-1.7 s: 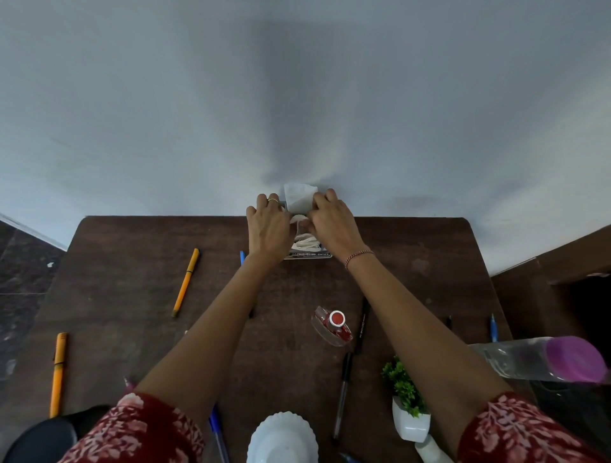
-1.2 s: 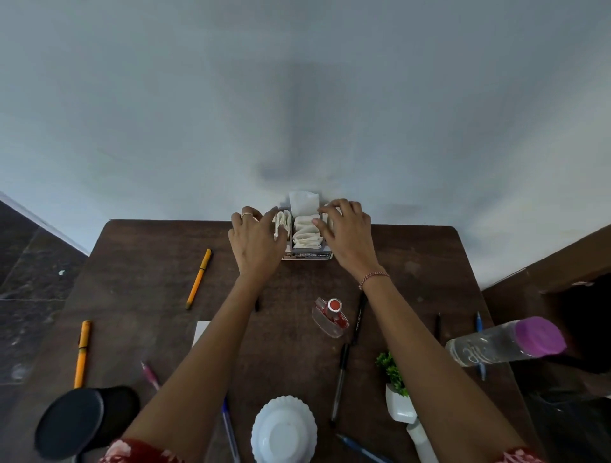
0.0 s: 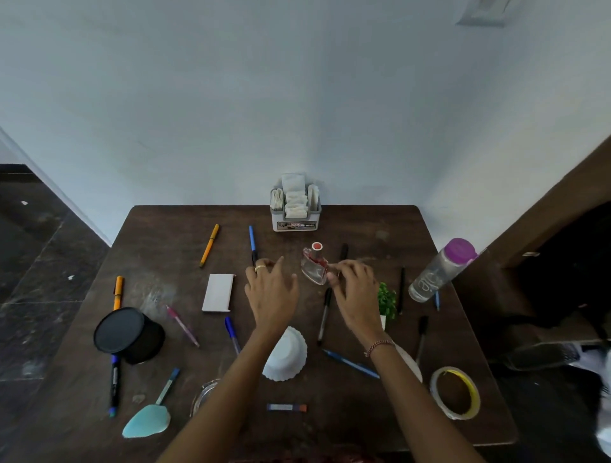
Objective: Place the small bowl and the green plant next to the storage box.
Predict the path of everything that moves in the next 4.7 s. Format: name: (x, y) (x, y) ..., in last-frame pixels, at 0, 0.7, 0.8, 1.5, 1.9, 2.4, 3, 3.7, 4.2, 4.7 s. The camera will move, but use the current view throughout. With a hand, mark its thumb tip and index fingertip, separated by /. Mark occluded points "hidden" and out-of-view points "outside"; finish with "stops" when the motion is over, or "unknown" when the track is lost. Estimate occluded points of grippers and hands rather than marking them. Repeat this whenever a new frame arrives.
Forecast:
small white scalloped bowl: (285, 354) (285, 352) (285, 352) (285, 350) (301, 321) (343, 232) (351, 208) (337, 210) stops
left hand: (293, 273)/(280, 254) (276, 327)/(266, 336) (275, 327)/(265, 337) (264, 328)/(265, 336) (275, 299)/(284, 304) (322, 209)/(329, 219) (335, 218)/(333, 216) (330, 218)/(328, 219) (333, 212)/(328, 219) (346, 212)/(351, 215)
right hand: (331, 272)/(332, 270) (307, 358)/(297, 365) (304, 360)/(293, 362) (305, 352)/(297, 356) (325, 314)/(315, 324) (356, 238)/(355, 230) (366, 207)/(368, 208) (354, 211)/(352, 211) (361, 199)/(362, 199) (373, 203)/(372, 200)

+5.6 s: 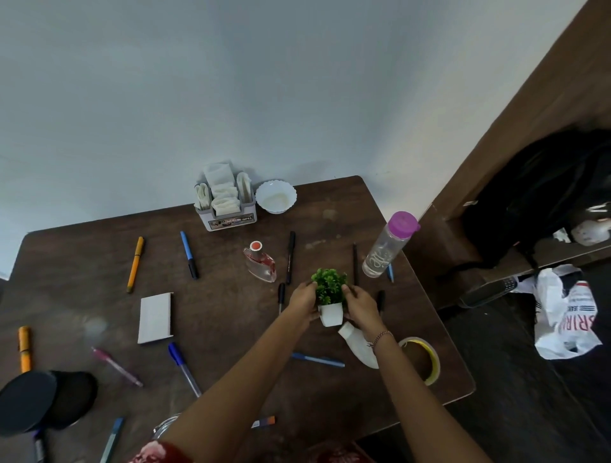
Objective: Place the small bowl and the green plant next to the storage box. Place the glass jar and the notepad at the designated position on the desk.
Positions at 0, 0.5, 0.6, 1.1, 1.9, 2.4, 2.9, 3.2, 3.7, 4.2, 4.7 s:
small green plant in white pot: (329, 295) (330, 270) (327, 256) (299, 190) (277, 187) stops
left hand: (315, 285)/(317, 284) (319, 274)/(315, 258) (316, 263)/(311, 244) (292, 191)/(288, 182) (270, 165)/(270, 172) (272, 168)/(273, 172) (273, 168)/(274, 170) (270, 168)/(269, 168) (217, 180)/(221, 179) (144, 318)/(147, 307) (173, 447)/(168, 453)
right hand: (342, 285)/(341, 288) (342, 270)/(341, 264) (339, 259)/(342, 252) (309, 193)/(313, 181) (286, 192)/(289, 184) (290, 197)/(291, 188) (291, 193)/(294, 183) (290, 190)/(299, 182) (271, 178)/(284, 163) (187, 323)/(177, 315) (180, 411)/(169, 410)

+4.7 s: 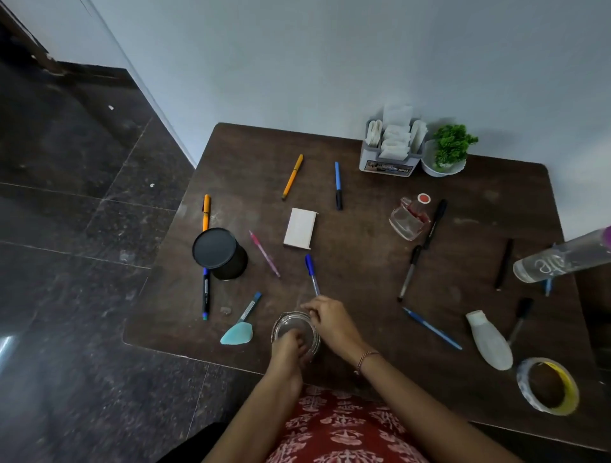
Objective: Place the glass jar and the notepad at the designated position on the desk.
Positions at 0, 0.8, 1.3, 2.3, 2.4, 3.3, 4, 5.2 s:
round clear glass dish: (295, 333) (292, 338) (306, 332) (449, 206) (465, 201) (490, 176) (481, 169) (481, 168)
left hand: (304, 335)/(305, 337) (287, 331)/(293, 338) (269, 322)/(300, 335) (437, 197)/(437, 191) (454, 190)/(453, 185) (487, 178)/(491, 170) (490, 174)/(489, 172) (390, 232)/(407, 226)
right hand: (314, 311)/(302, 306) (283, 310)/(294, 305) (297, 329)/(297, 311) (493, 207)/(508, 205) (502, 203)/(496, 210) (505, 182)/(502, 182) (494, 173)/(508, 177) (429, 249)/(429, 243)

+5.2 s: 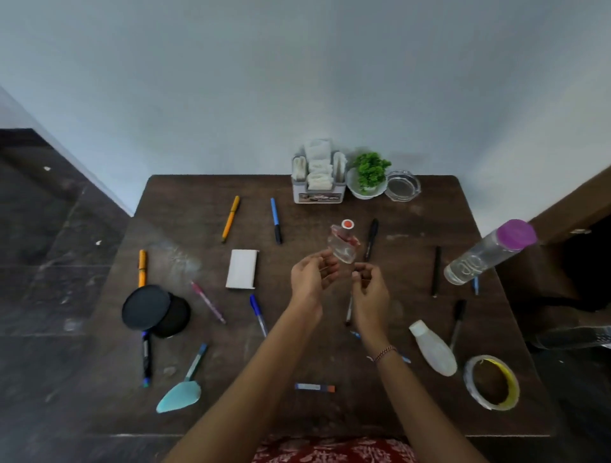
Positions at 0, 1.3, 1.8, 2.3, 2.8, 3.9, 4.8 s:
small white notepad: (242, 269) (249, 264) (261, 226) (360, 164) (458, 144) (444, 202) (442, 186)
left hand: (318, 262)/(332, 253) (230, 272)/(236, 272) (254, 245)/(255, 245) (354, 184)/(349, 179) (432, 164)/(424, 158) (435, 211)/(427, 207) (446, 208)/(437, 187)
right hand: (356, 272)/(356, 266) (253, 275)/(259, 269) (277, 234)/(279, 225) (384, 172)/(392, 159) (495, 137)/(506, 134) (466, 203)/(467, 198) (455, 206)/(449, 193)

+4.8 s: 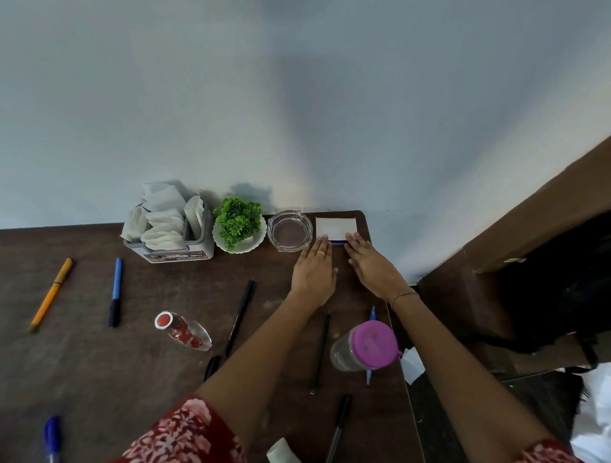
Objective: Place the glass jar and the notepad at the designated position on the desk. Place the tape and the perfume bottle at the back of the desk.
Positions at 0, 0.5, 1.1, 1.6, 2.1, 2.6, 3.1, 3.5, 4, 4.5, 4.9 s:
roll of clear yellowish tape: outside outside outside outside outside outside outside outside (186, 439) (64, 367) (54, 271)
left hand: (336, 263)/(327, 234) (302, 247)/(285, 208) (118, 312)/(101, 246) (174, 424)/(163, 363) outside outside outside outside outside (22, 398)/(16, 389) (17, 287)/(10, 280)
right hand: (350, 257)/(346, 238) (325, 220)/(326, 180) (47, 357)/(96, 256) outside/(200, 402) outside/(357, 449) outside outside outside outside/(203, 443) (72, 389)/(88, 376) (68, 291)/(80, 280)

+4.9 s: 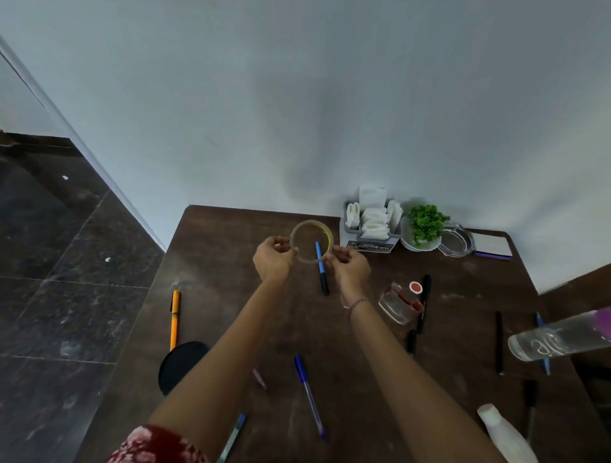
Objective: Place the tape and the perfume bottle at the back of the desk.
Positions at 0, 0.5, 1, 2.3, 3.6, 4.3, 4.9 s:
roll of clear yellowish tape: (311, 242) (310, 217) (315, 224) (316, 229) stops
black mesh pen holder: (185, 367) (185, 367) (185, 367) (185, 367) (223, 349) (351, 358) (365, 366)
left hand: (296, 248)/(288, 243) (299, 228)/(293, 223) (307, 230)/(298, 230) (270, 259)/(269, 255) (169, 352)/(190, 359) (328, 387)/(327, 366) (327, 372)/(337, 361)
right hand: (328, 257)/(332, 250) (325, 233)/(322, 223) (325, 238)/(326, 232) (296, 270)/(295, 256) (248, 336)/(244, 347) (368, 394)/(373, 352) (392, 383)/(389, 348)

